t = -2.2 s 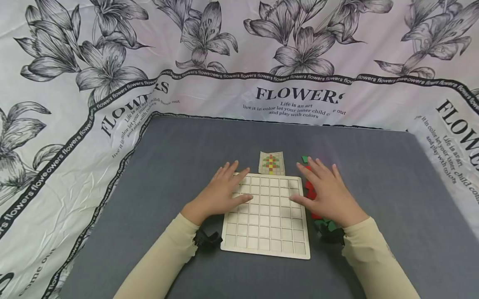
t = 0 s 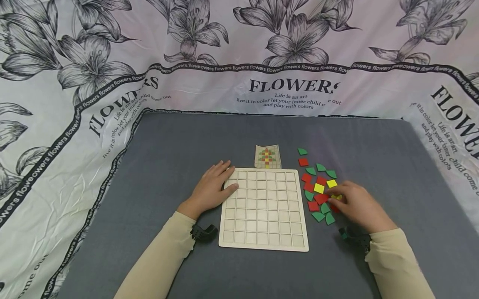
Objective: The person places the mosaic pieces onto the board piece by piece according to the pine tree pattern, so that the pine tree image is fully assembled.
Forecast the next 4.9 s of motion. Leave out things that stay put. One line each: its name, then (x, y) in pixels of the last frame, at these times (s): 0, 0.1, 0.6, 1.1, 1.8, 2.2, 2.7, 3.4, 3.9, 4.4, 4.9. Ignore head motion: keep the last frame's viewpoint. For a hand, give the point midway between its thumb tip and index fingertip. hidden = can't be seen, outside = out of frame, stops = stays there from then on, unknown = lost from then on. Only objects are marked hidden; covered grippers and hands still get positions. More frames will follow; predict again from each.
red triangle mosaic piece: (329, 197) (329, 197) (325, 197) (324, 197) (323, 196) (322, 196) (309, 188) (278, 173) (262, 174) stops
right hand: (328, 199) (328, 199) (326, 200) (324, 200) (322, 199) (322, 199) (310, 189) (279, 176) (264, 177) stops

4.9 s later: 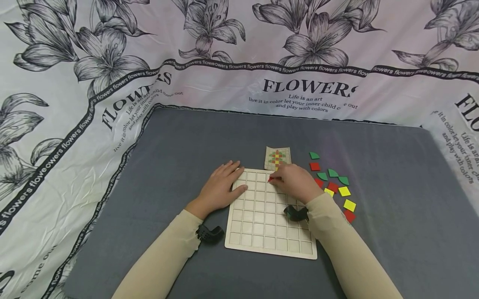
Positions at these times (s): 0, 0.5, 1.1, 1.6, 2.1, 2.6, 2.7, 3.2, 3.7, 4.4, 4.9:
red square mosaic piece: (319, 183) (319, 183) (319, 183) (319, 183) (319, 183) (317, 181) (316, 181) (308, 182) (290, 181) (272, 184) (271, 186)
right hand: (273, 182) (275, 184) (291, 184) (311, 184) (316, 183) (316, 183) (316, 184) (308, 183) (291, 183) (274, 184) (273, 186)

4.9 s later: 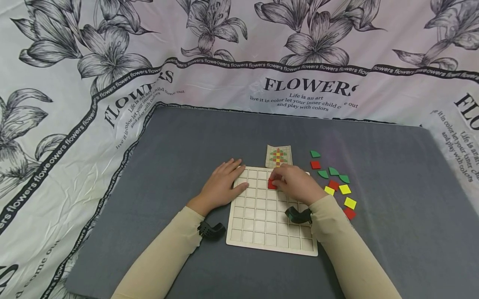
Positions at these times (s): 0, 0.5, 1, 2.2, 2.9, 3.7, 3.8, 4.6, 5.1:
green quarter-circle mosaic piece: (323, 174) (323, 174) (323, 174) (323, 174) (323, 174) (325, 173) (324, 173) (303, 176) (285, 182)
right hand: (274, 184) (274, 184) (281, 186) (314, 172) (321, 174) (325, 170) (326, 170) (305, 173) (288, 180)

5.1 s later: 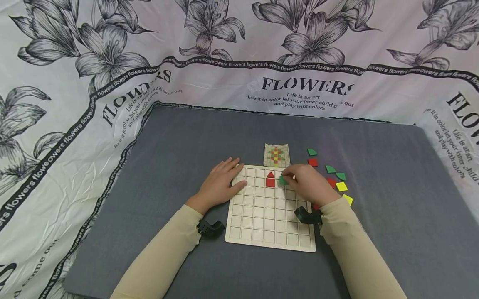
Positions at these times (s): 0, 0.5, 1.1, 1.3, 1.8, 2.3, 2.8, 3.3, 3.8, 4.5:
green quarter-circle mosaic piece: (330, 169) (330, 169) (330, 169) (330, 169) (330, 169) (330, 169) (330, 169) (331, 168) (324, 168) (296, 169)
right hand: (286, 178) (282, 181) (281, 182) (281, 183) (283, 182) (305, 169) (323, 167) (329, 168) (325, 167) (297, 169)

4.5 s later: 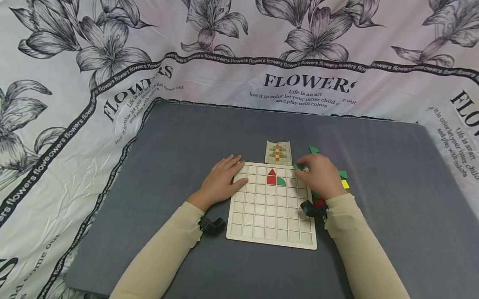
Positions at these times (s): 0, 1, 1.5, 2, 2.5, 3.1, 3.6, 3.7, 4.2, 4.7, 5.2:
green quarter-circle mosaic piece: (299, 167) (269, 175) (262, 178) stops
right hand: (299, 167) (269, 177) (263, 180) (262, 181) (263, 182) (266, 182) (276, 183) (279, 182) (299, 183) (316, 182) (326, 186)

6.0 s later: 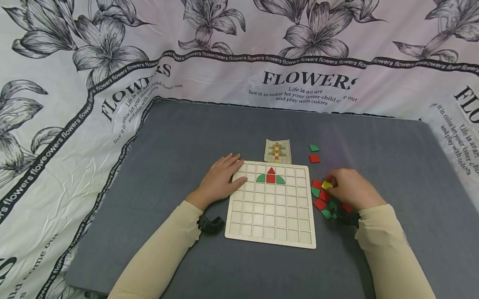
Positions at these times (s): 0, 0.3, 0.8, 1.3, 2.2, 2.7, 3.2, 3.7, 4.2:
yellow square mosaic piece: (327, 185) (327, 186) (328, 186) (324, 186) (295, 184) (278, 187) (271, 189) stops
right hand: (327, 186) (327, 188) (329, 189) (326, 189) (297, 185) (283, 189) (276, 190) stops

